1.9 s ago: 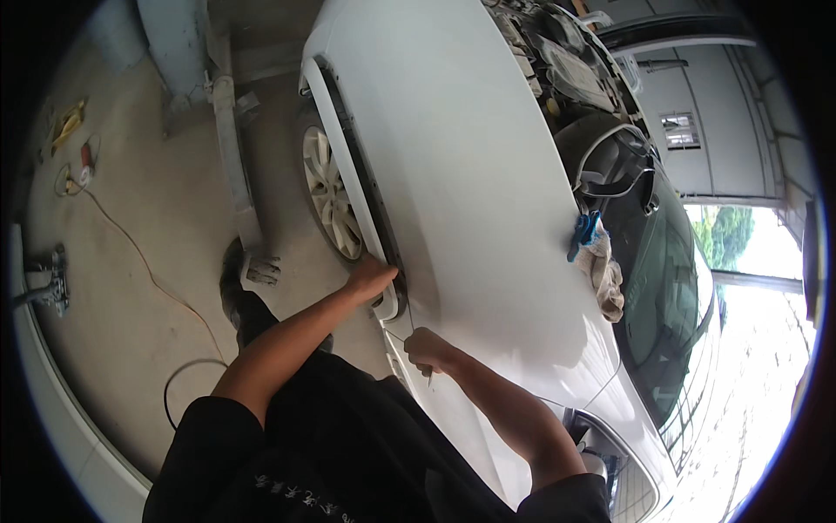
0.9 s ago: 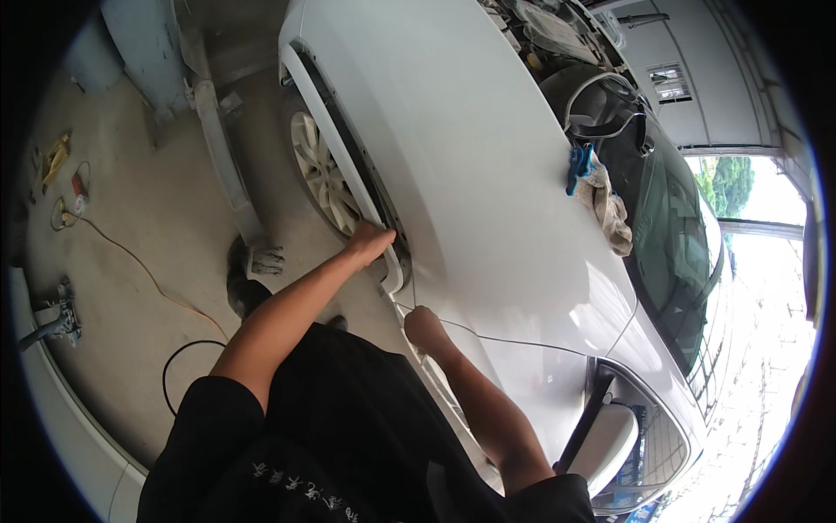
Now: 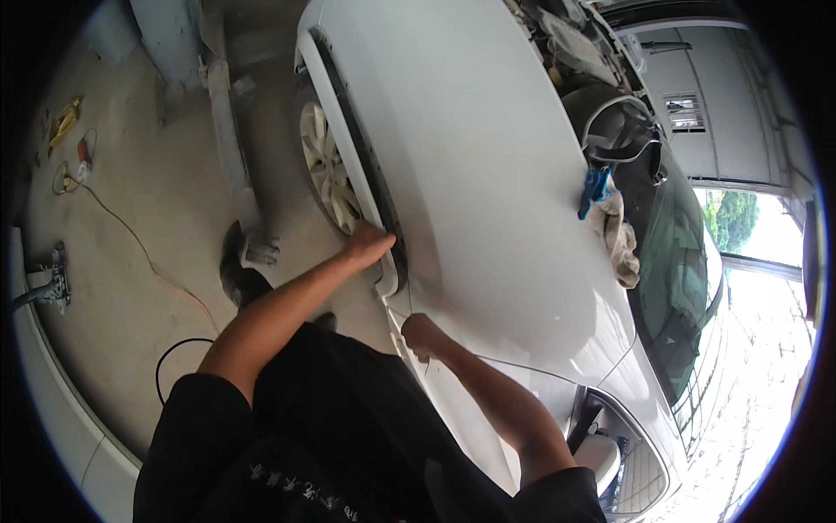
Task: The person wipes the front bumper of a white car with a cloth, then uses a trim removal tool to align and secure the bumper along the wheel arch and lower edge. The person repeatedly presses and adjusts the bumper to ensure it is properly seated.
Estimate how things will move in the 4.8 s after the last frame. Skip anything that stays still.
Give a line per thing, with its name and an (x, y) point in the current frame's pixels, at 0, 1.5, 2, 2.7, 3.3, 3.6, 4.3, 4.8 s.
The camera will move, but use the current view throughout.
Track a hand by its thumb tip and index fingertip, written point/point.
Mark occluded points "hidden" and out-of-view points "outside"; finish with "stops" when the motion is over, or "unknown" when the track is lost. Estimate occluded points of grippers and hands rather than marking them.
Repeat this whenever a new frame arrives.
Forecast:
white wheel arch trim: (346, 150) (352, 161) (353, 155) (349, 157) (349, 157) (354, 166) (356, 169) (360, 169)
metal trim removal tool: (411, 329) (409, 325) (418, 322) (412, 319) (406, 319) (408, 323) (407, 307) (405, 329)
left hand: (392, 237)/(379, 247) (392, 235)/(382, 245) (392, 240)/(382, 246) (391, 241)/(374, 236) (389, 236)/(380, 243) (393, 238)/(380, 244) (412, 275)/(406, 295) (410, 284)/(412, 301)
right hand: (420, 350)/(418, 343) (409, 340)/(414, 338) (417, 332)/(421, 326) (412, 334)/(414, 336) (400, 328)/(405, 331) (404, 330)/(405, 331) (402, 322)/(401, 323) (409, 325)/(404, 348)

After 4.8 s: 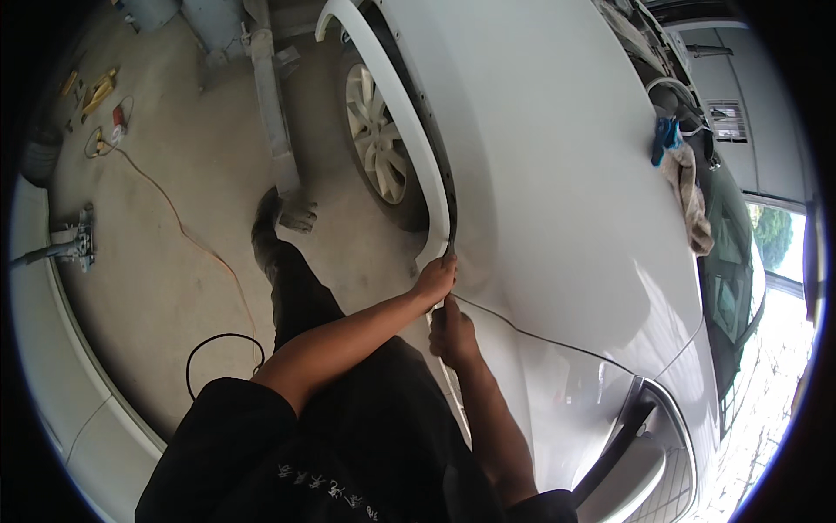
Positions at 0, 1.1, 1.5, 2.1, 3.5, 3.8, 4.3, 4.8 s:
white wheel arch trim: (408, 124) (410, 117) (413, 116) (412, 128) (397, 120) (398, 124) (389, 125) (398, 124)
metal trim removal tool: (447, 299) (453, 300) (455, 288) (457, 283) (453, 267) (446, 293) (443, 262) (438, 253)
left hand: (455, 252)/(456, 272) (457, 250)/(460, 277) (464, 250)/(459, 268) (463, 264)/(463, 269) (436, 200)/(426, 204) (435, 203)/(424, 208) (420, 206)/(413, 206) (424, 207)/(418, 213)
right hand: (452, 296)/(444, 322) (460, 289)/(449, 317) (460, 279)/(454, 312) (458, 307)/(461, 309) (449, 292)/(456, 282) (435, 282)/(439, 287) (429, 277)/(431, 280) (432, 276)/(436, 273)

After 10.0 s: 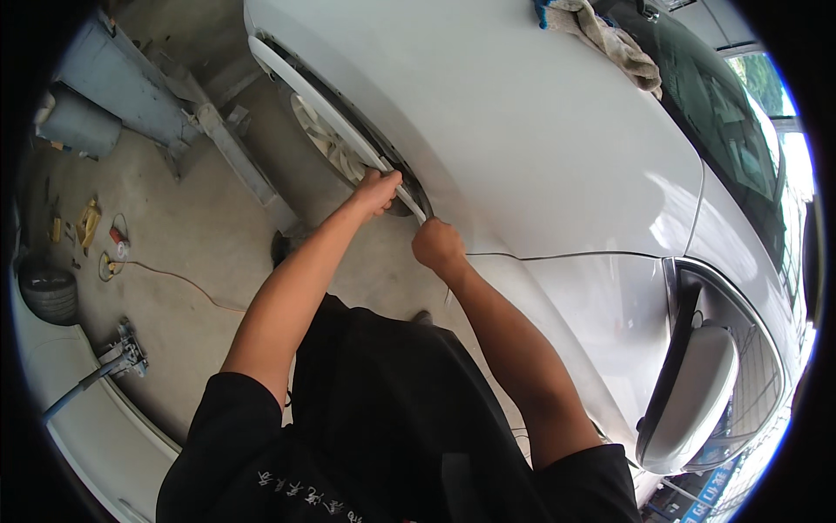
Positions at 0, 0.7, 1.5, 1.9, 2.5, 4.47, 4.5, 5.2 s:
metal trim removal tool: (432, 229) (422, 228) (417, 230) (427, 212) stops
right hand: (426, 234)/(430, 235) (421, 239)/(427, 242) (406, 224)/(406, 228) (423, 225)/(426, 227) (425, 223)/(426, 225) (424, 227)/(429, 227) (425, 226)/(428, 227) (419, 223)/(422, 226)

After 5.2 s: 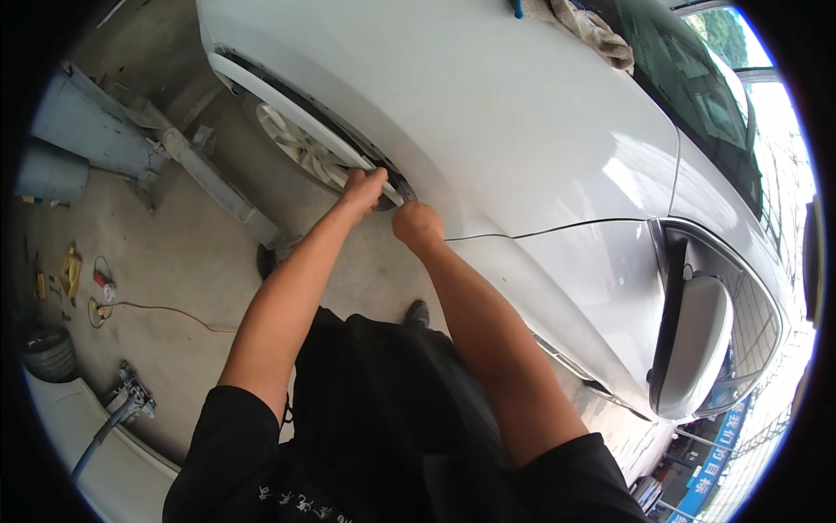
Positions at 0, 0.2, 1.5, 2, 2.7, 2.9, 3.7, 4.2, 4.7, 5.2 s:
metal trim removal tool: (410, 201) (412, 208) (413, 201) (420, 214) (409, 201) (415, 208) (412, 208) (410, 200) (408, 225) (415, 221)
left hand: (384, 175)/(379, 183) (383, 175)/(378, 184) (402, 192)/(379, 198) (393, 189)/(389, 193) (385, 181)/(380, 189) (383, 185)/(378, 194) (387, 188)/(381, 192) (387, 189)/(378, 191) (382, 182)/(375, 194) (381, 182)/(372, 191)
right hand: (405, 216)/(408, 219) (402, 217)/(402, 220) (414, 212)/(422, 218) (411, 221)/(413, 228) (418, 213)/(425, 216) (419, 221)/(423, 222) (415, 217)/(421, 219) (412, 212)/(421, 214) (407, 236)/(414, 240) (423, 238)/(428, 240)

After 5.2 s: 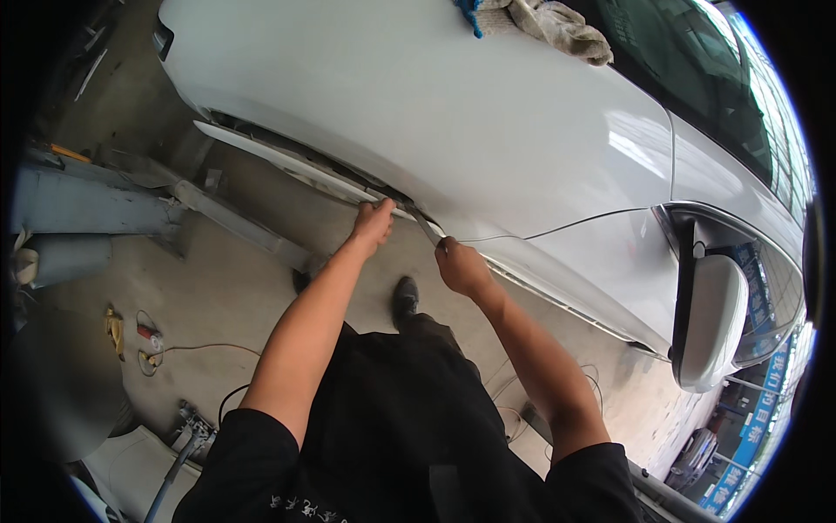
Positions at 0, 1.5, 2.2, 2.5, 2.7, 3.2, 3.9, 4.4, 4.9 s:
metal trim removal tool: (432, 235) (429, 233) (434, 223) (433, 224) (430, 235) (428, 230) (410, 214) stops
right hand: (442, 251)/(448, 251) (438, 263)/(442, 266) (452, 244)/(461, 234) (446, 248)/(451, 244) (428, 261)/(427, 265) (435, 247)/(441, 251) (410, 216)/(421, 227) (395, 205)/(420, 223) (407, 202)/(425, 218)

